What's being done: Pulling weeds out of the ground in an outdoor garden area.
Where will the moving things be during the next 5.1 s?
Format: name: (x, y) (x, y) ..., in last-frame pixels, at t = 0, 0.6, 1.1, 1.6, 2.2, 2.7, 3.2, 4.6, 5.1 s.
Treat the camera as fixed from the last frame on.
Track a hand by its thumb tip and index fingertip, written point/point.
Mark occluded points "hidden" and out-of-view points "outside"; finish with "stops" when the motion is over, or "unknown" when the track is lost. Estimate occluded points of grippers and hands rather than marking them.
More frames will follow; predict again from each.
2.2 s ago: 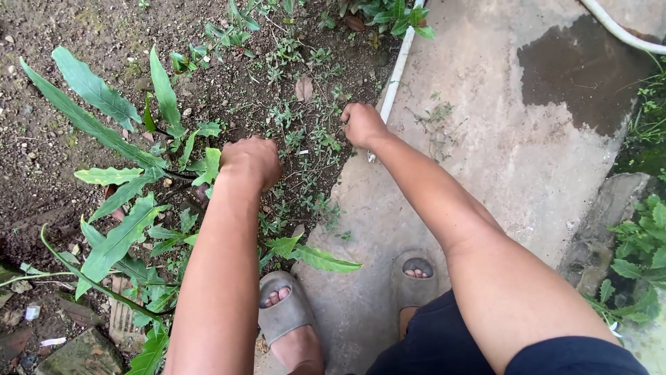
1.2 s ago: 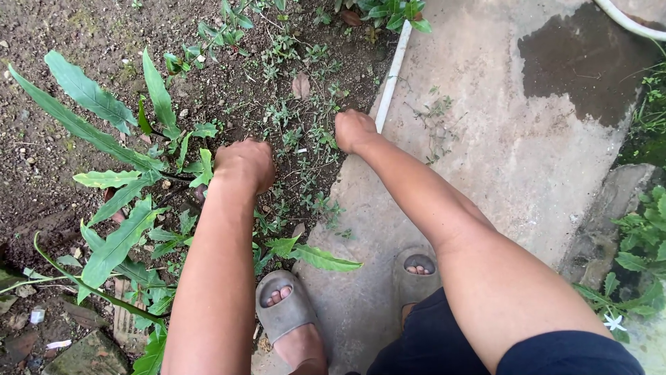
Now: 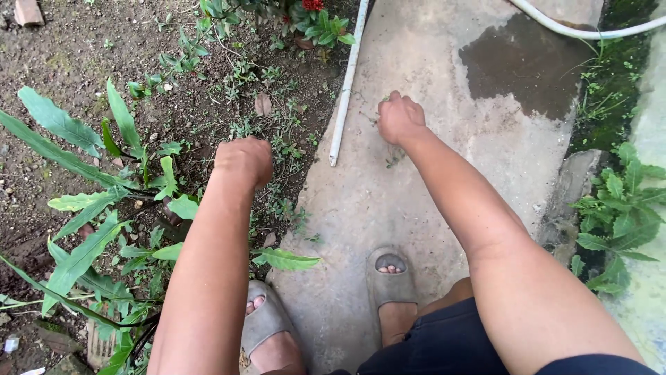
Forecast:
small green weed sprig: hidden hidden (314, 122) (310, 123) (347, 120) (382, 118) (344, 101) (376, 118) (368, 122)
left hand: (254, 165)/(258, 162) (243, 167)/(245, 164) (233, 168)/(235, 164) (234, 168)/(235, 163) (244, 164)/(247, 160) (255, 166)/(257, 162) (254, 161)/(256, 163) (244, 166)/(247, 165) (248, 165)/(251, 166)
right hand: (383, 123)/(385, 117) (310, 135)/(312, 123) (321, 129)/(324, 129) (316, 131)/(322, 136) (342, 125)/(340, 126) (394, 115)/(392, 113) (357, 128)/(352, 126) (387, 116)/(387, 115) (375, 124)/(377, 117)

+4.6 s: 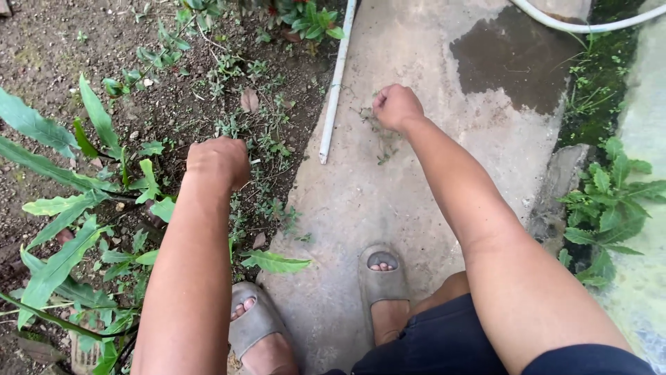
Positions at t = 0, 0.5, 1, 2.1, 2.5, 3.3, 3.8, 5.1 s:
thin weed stem with roots: hidden hidden hidden (324, 78) (337, 88) (308, 85) (309, 119) hidden
left hand: (231, 165)/(234, 163) (235, 164)/(238, 164) (234, 163)/(236, 158) (244, 153)/(238, 150) (237, 155)/(239, 155) (223, 165)/(226, 157) (216, 166)/(216, 158) (213, 172)/(212, 161)
right hand: (377, 111)/(377, 109) (365, 119)/(367, 112) (324, 86)/(325, 75) (326, 77)/(327, 77) (346, 84)/(344, 87) (310, 88)/(312, 88) (310, 118)/(312, 120) (321, 128)/(326, 129)

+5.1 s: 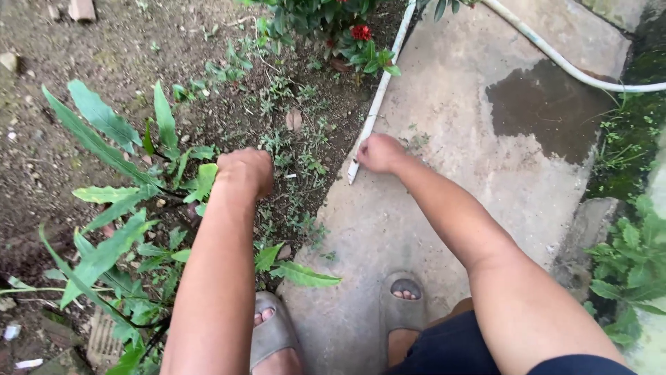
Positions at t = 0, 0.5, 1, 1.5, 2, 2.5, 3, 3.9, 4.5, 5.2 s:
thin weed stem with roots: hidden (352, 146) (352, 161) (363, 165) (372, 154) (404, 141) (391, 147) hidden hidden hidden
small leafy weed: hidden hidden hidden hidden hidden hidden hidden hidden (334, 139) (335, 159)
left hand: (260, 184)/(259, 173) (261, 178)/(258, 172) (259, 181)/(261, 173) (261, 180)/(263, 174) (270, 180)/(273, 175) (273, 180)/(275, 176) (278, 177)/(281, 172) (267, 175)/(268, 172) (266, 179)/(264, 177) (262, 180)/(262, 176)
right hand: (358, 156)/(362, 157) (357, 147)/(355, 148) (355, 163)/(358, 159) (365, 164)/(366, 166) (372, 153)/(372, 153) (413, 148)/(414, 139) (400, 153)/(399, 143) (343, 145)/(331, 129) (337, 160)/(343, 159) (340, 173)/(348, 174)

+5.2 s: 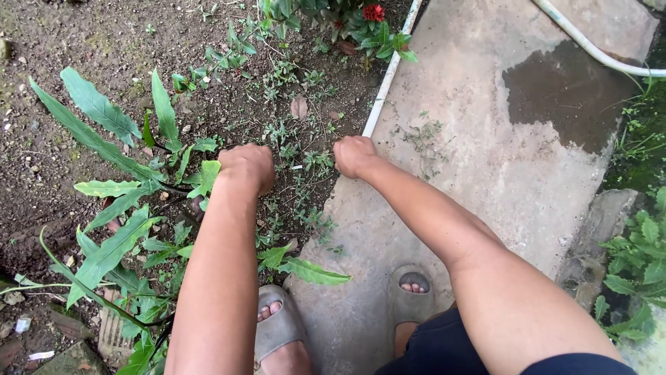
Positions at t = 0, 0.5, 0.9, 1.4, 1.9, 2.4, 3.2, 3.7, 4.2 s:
small leafy weed: (334, 149) (358, 143) (384, 118) (423, 129) (434, 136) (446, 144) stops
left hand: (259, 171)/(259, 167) (266, 174)/(270, 165) (271, 176)/(275, 168) (274, 171)/(271, 175) (271, 171)/(270, 172) (267, 173)/(271, 167) (254, 176)/(250, 177) (249, 176)/(248, 177) (245, 178)/(242, 178)
right hand: (340, 164)/(347, 164) (362, 153)/(364, 153) (389, 138)/(391, 137) (411, 135)/(409, 138) (446, 132)/(458, 112) (371, 160)/(361, 151) (328, 171)/(336, 170) (317, 172)/(326, 166) (325, 186)/(331, 181)

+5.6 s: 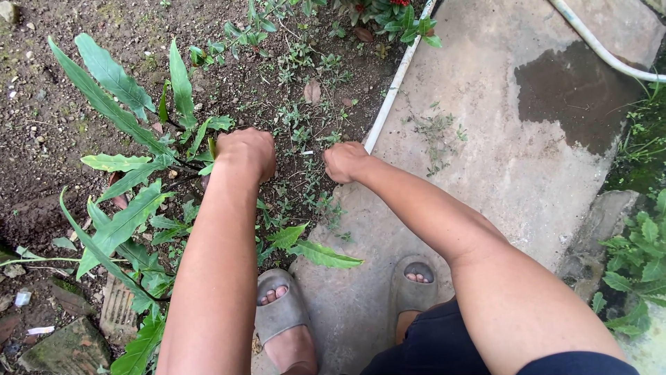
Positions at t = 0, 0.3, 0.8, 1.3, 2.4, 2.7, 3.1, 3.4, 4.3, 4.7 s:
left hand: (259, 159)/(256, 160) (258, 159)/(255, 161) (260, 158)/(256, 163) (261, 160)/(258, 161) (292, 164)/(296, 157) (290, 159)/(290, 157) (274, 164)/(275, 155) (266, 162)/(267, 157) (261, 165)/(262, 160) (259, 162)/(260, 160)
right hand: (333, 167)/(338, 168) (333, 164)/(338, 164) (333, 163)/(340, 172) (332, 171)/(330, 171) (444, 151)/(445, 140) (431, 146)/(432, 133) (339, 164)/(332, 146) (341, 148)/(342, 150) (361, 154)/(356, 152) (358, 168)/(359, 171)

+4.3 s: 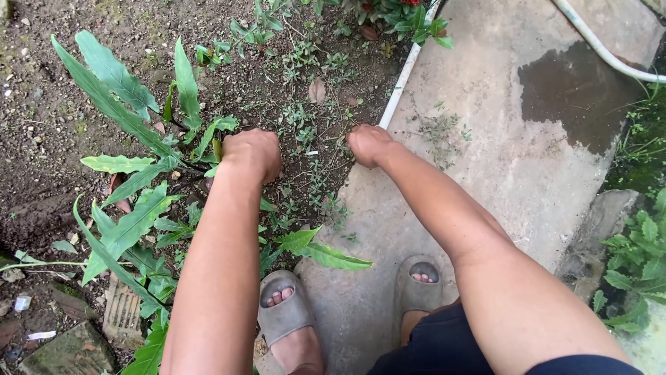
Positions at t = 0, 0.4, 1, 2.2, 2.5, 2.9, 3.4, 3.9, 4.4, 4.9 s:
left hand: (264, 160)/(265, 156) (262, 158)/(263, 156) (260, 161)/(262, 156) (259, 158)/(257, 160) (260, 157)/(260, 157) (264, 157)/(265, 151) (265, 158)/(262, 155) (254, 159)/(256, 159) (258, 175)/(257, 168) (264, 230)/(248, 217)
right hand: (364, 150)/(358, 148) (360, 164)/(361, 168) (363, 171)/(355, 176) (339, 180)/(336, 171) (324, 183)/(326, 186) (313, 192)/(323, 191) (314, 194)/(326, 192) (318, 184)/(322, 184) (306, 185)/(305, 187) (304, 187)/(304, 187)

